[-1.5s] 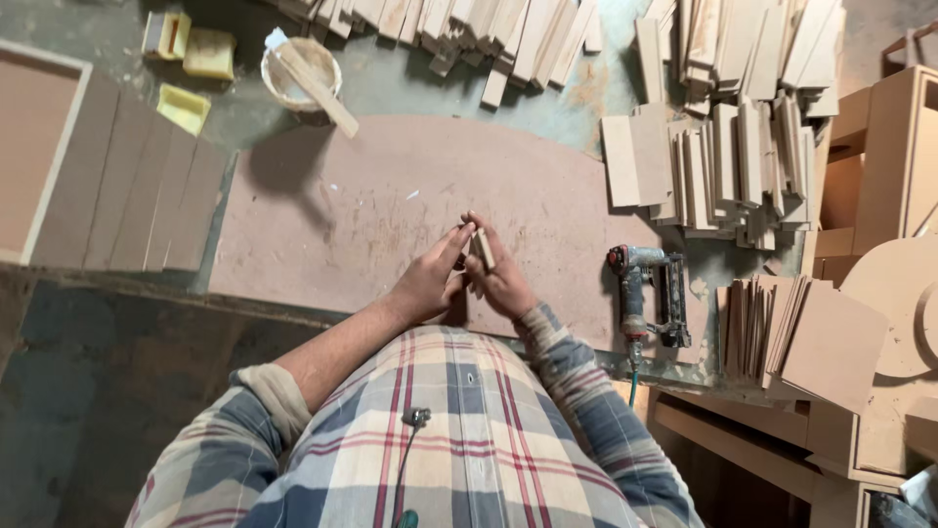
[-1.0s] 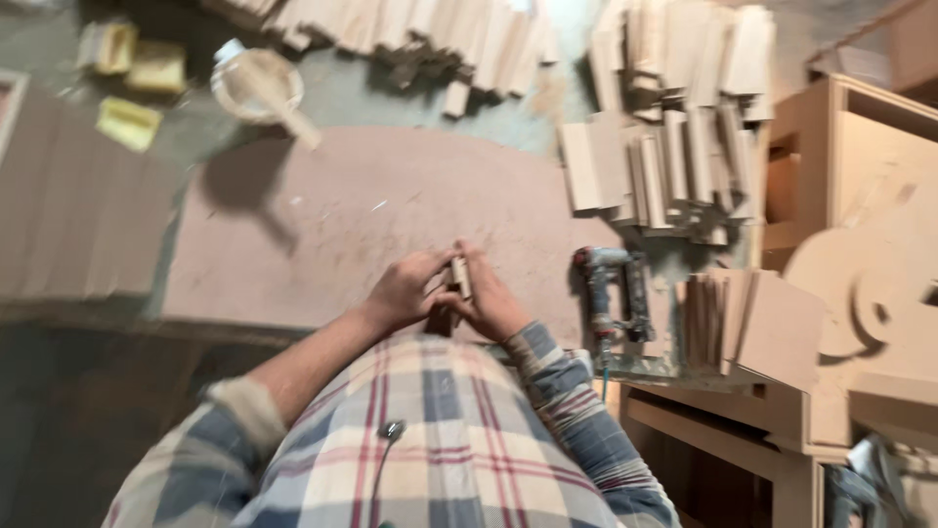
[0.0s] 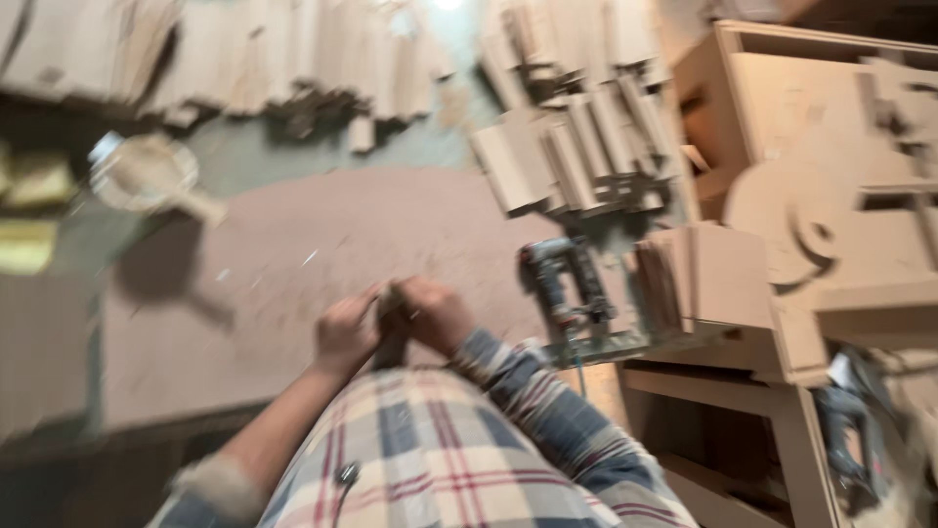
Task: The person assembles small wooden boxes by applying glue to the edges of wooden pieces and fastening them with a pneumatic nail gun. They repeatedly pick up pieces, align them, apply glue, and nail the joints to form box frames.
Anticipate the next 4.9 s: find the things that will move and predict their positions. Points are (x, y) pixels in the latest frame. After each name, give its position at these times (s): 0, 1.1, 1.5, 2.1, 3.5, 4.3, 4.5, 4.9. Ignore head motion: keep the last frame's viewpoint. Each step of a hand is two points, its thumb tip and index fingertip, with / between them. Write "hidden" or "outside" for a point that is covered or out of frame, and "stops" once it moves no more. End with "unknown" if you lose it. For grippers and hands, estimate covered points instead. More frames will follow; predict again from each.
short grooved wooden strip: (391, 308) (399, 300) (399, 298) (403, 296) (247, 410) (310, 298) (326, 289) (341, 292)
short grooved wooden strip: (385, 311) (392, 303) (393, 303) (396, 298) (241, 410) (305, 296) (321, 286) (336, 287)
wooden glue spreader stick: (158, 179) (158, 179) (158, 179) (158, 179) hidden (389, 289) (401, 288) (398, 286)
left hand: (381, 312)/(378, 287) (396, 311)/(386, 280) (395, 308)/(387, 279) (384, 297)/(387, 281) (245, 427)/(223, 416) (297, 325)/(284, 298) (312, 314)/(303, 288) (326, 310)/(320, 290)
right hand: (387, 309)/(390, 287) (390, 305)/(384, 277) (393, 304)/(385, 277) (390, 299)/(386, 267) (213, 180)/(212, 181) (429, 316)/(407, 286) (447, 318)/(423, 288) (442, 318)/(420, 292)

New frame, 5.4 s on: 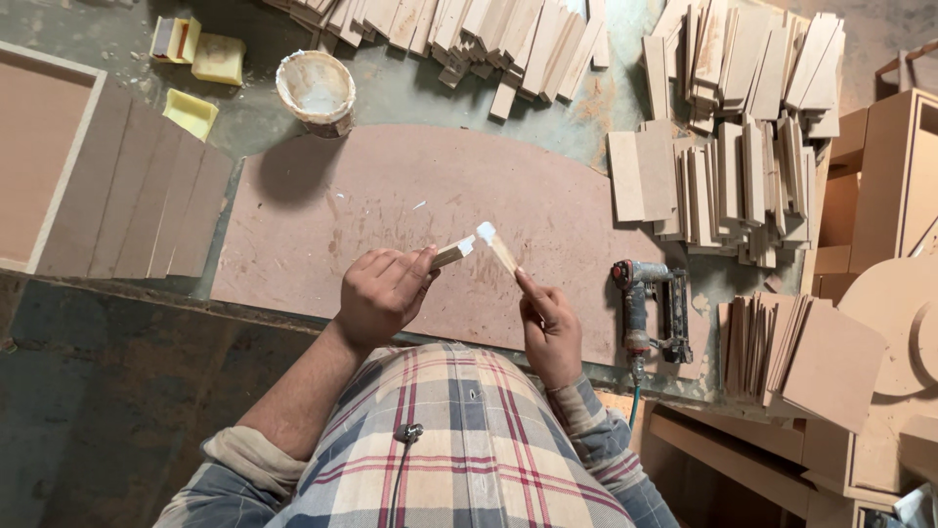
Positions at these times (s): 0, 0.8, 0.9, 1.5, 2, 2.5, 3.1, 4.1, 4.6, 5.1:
short grooved wooden strip: (448, 257) (441, 248) (438, 249) (478, 255) (453, 253) (454, 257) (455, 251) (453, 257) (319, 297) (370, 270)
short grooved wooden strip: (446, 252) (439, 242) (436, 244) (467, 255) (452, 248) (451, 250) (452, 244) (449, 249) (326, 292) (358, 281)
wooden glue spreader stick: (507, 260) (495, 251) (509, 246) (509, 210) (515, 255) (510, 257) (503, 265) (518, 262) (360, 128) (339, 107)
left hand: (432, 270)/(432, 246) (423, 272)/(423, 240) (424, 266)/(421, 239) (439, 258)/(442, 216) (440, 256)/(439, 242) (449, 258)/(443, 246) (442, 253)/(436, 242) (431, 260)/(430, 247) (320, 312)/(304, 319) (353, 272)/(345, 274)
right hand: (528, 311)/(517, 273) (519, 297)/(513, 268) (524, 290)/(531, 251) (485, 258)/(502, 216) (530, 285)/(533, 248) (527, 302)/(528, 274) (524, 311)/(519, 281) (538, 292)/(528, 269) (391, 147)/(385, 140) (401, 283)/(391, 256)

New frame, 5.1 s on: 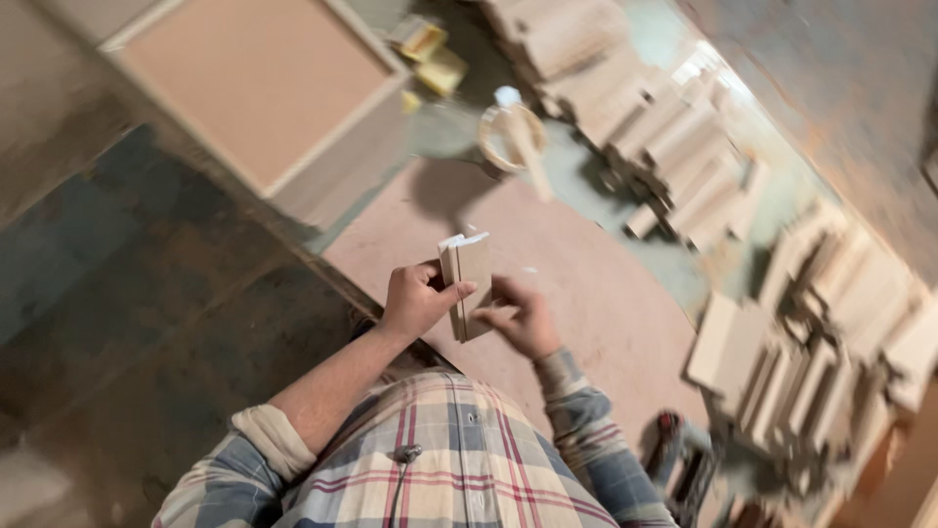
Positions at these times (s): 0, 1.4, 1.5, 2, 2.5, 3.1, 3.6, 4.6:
short grooved wooden strip: (473, 286) (569, 335) (575, 324) (520, 286) (550, 303) (551, 300) (552, 307) (542, 324)
short grooved wooden strip: (453, 287) (434, 228) stops
thin square MDF panel: hidden (690, 464) (627, 390) (567, 337) (557, 330) (556, 323) (553, 323) (564, 312)
left hand: (472, 283)/(457, 279) (552, 388)/(583, 332) (563, 372)/(582, 334) (510, 294)/(516, 266) (510, 285)/(511, 273) (510, 281)/(511, 277) (508, 283)/(512, 281) (517, 280)/(526, 269)
right hand: (486, 310)/(491, 283) outside/(744, 520) (683, 451)/(694, 447) (605, 365)/(603, 350) (593, 355)/(594, 340) (597, 351)/(595, 333) (591, 354)/(590, 340) (594, 345)/(593, 340)

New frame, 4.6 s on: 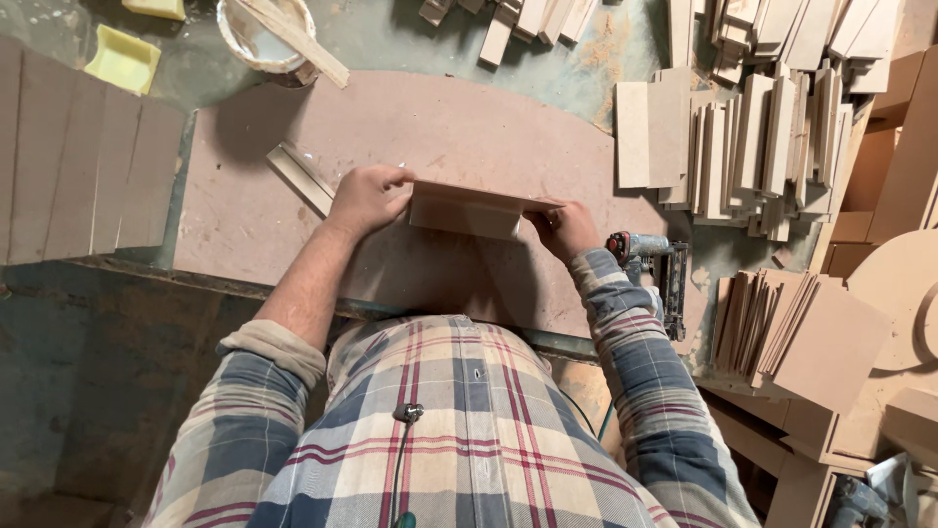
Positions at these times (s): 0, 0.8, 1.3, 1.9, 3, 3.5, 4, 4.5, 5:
short grooved wooden strip: (303, 180) (308, 197) (302, 194) (409, 332) (458, 210) (461, 210) (455, 215) stops
thin square MDF panel: (478, 198) (473, 202) (473, 202) (473, 202) (458, 216) (461, 216) (455, 219) stops
left hand: (408, 195)/(412, 177) (315, 208)/(266, 191) (322, 200)/(284, 169) (416, 298)/(446, 288) (405, 199)/(422, 183) stops
right hand: (529, 213)/(526, 208) (541, 260)/(550, 245) (516, 289)/(516, 282) (476, 331)/(453, 310) (508, 229)/(474, 207) stops

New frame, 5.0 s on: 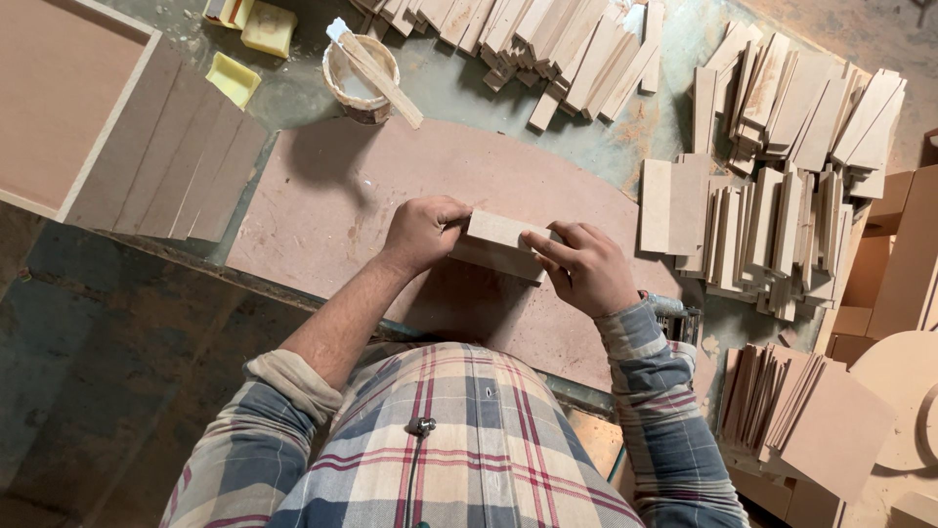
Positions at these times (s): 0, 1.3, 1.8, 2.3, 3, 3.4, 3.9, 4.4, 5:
short grooved wooden strip: (509, 232) (530, 296) stops
thin square MDF panel: (495, 248) (502, 289) stops
long wooden side strip: (702, 111) (702, 111) (702, 111) (702, 111) (702, 111) (702, 111) (702, 111) (706, 138) (618, 332)
left hand: (456, 223)/(472, 213) (313, 236)/(322, 215) (420, 266)/(427, 255) (470, 334)/(481, 322) (415, 345)/(429, 343) (414, 355)/(417, 351) (430, 329)/(430, 339) (429, 343)/(427, 356) (373, 47)/(362, 27)
right hand: (542, 258)/(523, 235) (598, 334)/(606, 329) unknown

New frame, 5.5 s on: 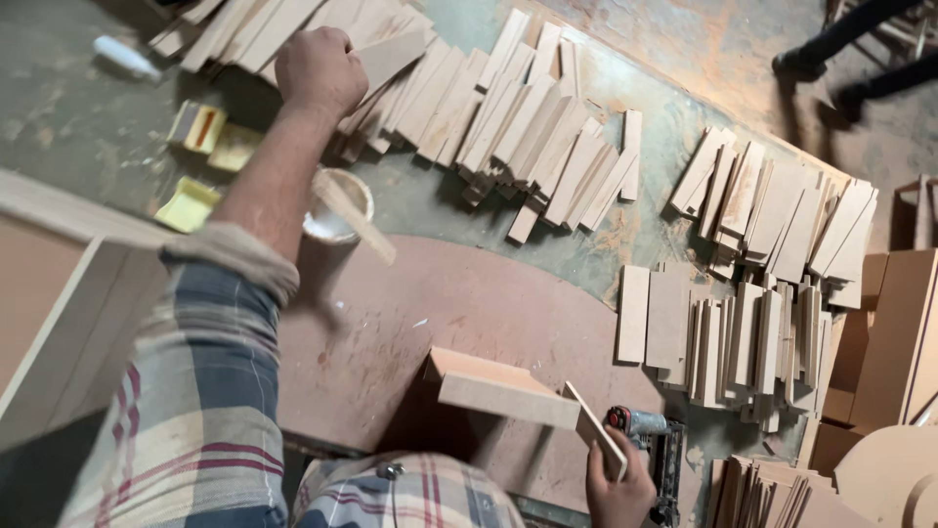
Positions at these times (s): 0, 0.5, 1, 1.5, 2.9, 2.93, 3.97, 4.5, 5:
short grooved wooden strip: (447, 418) (447, 418) (447, 418) (447, 418) (447, 418) (447, 418) (437, 380) (424, 388) (447, 402)
short grooved wooden strip: (509, 402) (509, 402) (509, 402) (509, 402) (509, 402) (509, 402) (474, 354) (515, 395) (491, 410)
thin square MDF panel: (491, 371) (491, 371) (491, 371) (491, 371) (491, 371) (491, 371) (458, 363) (469, 381) (466, 406)
long wooden side strip: (595, 430) (566, 457) (570, 452) (567, 454) (530, 410) (530, 409) (524, 385) (475, 465) hidden
long wooden side strip: (384, 60) (285, 385) (298, 373) (307, 402) (387, 359) (391, 358) (397, 338) (456, 318) (474, 358)
left hand: (345, 66)/(345, 63) (278, 411)/(253, 391) (301, 413)/(277, 384) (331, 415)/(328, 384) (382, 383)/(391, 346) (382, 384)/(391, 345) (390, 371)/(396, 334) (419, 378)/(424, 363) (444, 481)/(455, 428)
right hand: (599, 444)/(611, 429) (582, 455)/(586, 433) (577, 442)/(587, 422) (547, 442)/(550, 439) (506, 402)/(506, 399) (505, 402)/(505, 399) (504, 397)/(502, 384) (512, 463)/(538, 447) (484, 486)/(512, 442)

